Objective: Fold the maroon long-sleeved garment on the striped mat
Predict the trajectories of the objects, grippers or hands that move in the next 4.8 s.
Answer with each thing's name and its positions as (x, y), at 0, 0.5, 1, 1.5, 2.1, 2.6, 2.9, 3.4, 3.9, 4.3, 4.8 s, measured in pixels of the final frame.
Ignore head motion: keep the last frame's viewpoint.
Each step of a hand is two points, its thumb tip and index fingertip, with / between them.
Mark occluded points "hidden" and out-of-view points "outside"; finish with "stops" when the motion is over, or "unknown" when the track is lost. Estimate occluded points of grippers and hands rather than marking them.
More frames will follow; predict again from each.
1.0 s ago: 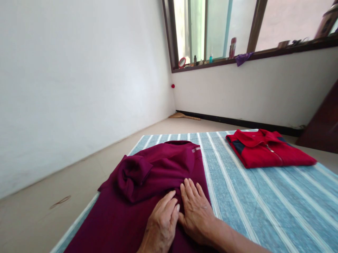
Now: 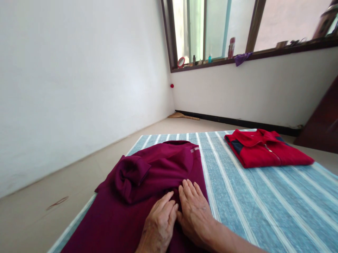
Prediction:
left hand: (174, 207)/(177, 201) (175, 207)/(177, 201) (175, 207)/(177, 201) (172, 207)/(176, 200) (171, 206)/(176, 201) (170, 207)/(176, 202) (171, 207)/(176, 201) (170, 207)/(174, 202) (170, 207)/(174, 201) (165, 213)/(171, 198) (165, 216)/(172, 197)
right hand: (179, 208)/(179, 187) (176, 215)/(175, 194) (178, 219)/(176, 192) (174, 221)/(176, 193) (175, 220)/(176, 193) (176, 220)/(175, 193) (176, 221)/(176, 193) (176, 220)/(176, 193) (173, 221)/(175, 193) (166, 224)/(175, 192) (165, 224)/(175, 192)

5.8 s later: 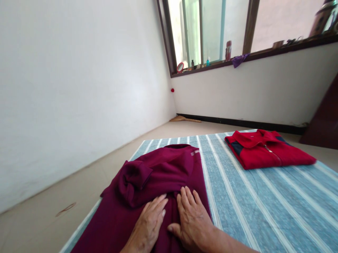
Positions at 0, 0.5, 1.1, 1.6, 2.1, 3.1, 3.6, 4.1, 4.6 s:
left hand: (163, 211)/(170, 200) (164, 215)/(169, 199) (165, 216)/(169, 200) (164, 220)/(169, 200) (165, 222)/(168, 200) (164, 224)/(166, 200) (163, 225)/(164, 200) (163, 226)/(158, 201) (161, 225)/(154, 200)

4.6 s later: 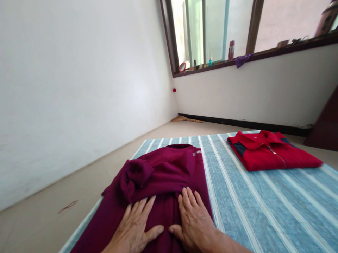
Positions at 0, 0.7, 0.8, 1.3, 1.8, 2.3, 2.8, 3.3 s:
left hand: (162, 226)/(155, 199) (159, 222)/(150, 199) (158, 221)/(149, 200) (153, 222)/(146, 202) (148, 222)/(140, 204) (141, 223)/(137, 205) (134, 234)/(134, 212) (130, 231)/(128, 210)

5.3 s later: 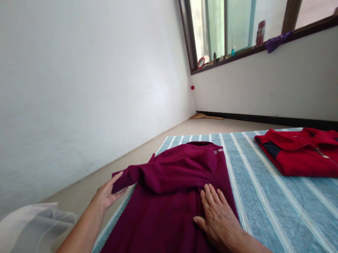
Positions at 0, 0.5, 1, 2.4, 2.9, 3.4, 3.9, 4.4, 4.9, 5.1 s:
left hand: (123, 174)/(122, 177) (116, 169)/(116, 164) (116, 160)/(119, 154) unknown

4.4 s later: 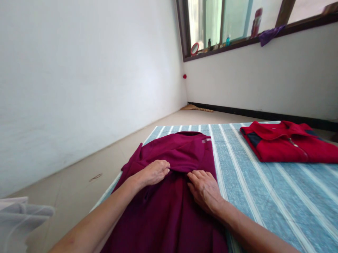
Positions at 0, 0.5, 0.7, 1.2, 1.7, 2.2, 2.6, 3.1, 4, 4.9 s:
left hand: (169, 169)/(167, 175) (170, 179)/(173, 173) (168, 175)/(174, 173) (174, 168)/(178, 170) (179, 170)/(178, 172) (180, 173)/(179, 175) (181, 177)/(181, 179) (182, 174)/(181, 178) (188, 172)/(193, 169) (189, 174)/(195, 170)
right hand: (190, 183)/(188, 181) (190, 183)/(187, 179) (190, 183)/(187, 178) (189, 182)/(185, 177) (189, 182)/(186, 178) (189, 182)/(186, 180) (189, 182)/(185, 179) (189, 183)/(185, 172) (193, 173)/(188, 174) (186, 146)/(188, 143)

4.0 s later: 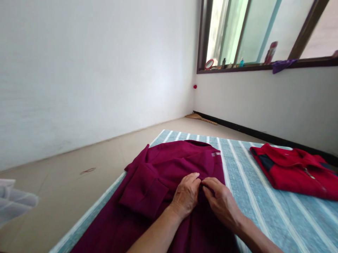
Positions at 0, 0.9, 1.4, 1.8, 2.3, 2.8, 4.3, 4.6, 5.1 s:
maroon long-sleeved garment: (167, 196) (168, 199) (167, 198) (167, 197) (167, 197) (166, 196) (164, 186) (165, 184) (166, 183)
right hand: (205, 187)/(199, 187) (196, 155)/(197, 153) (195, 155)/(198, 154) unknown

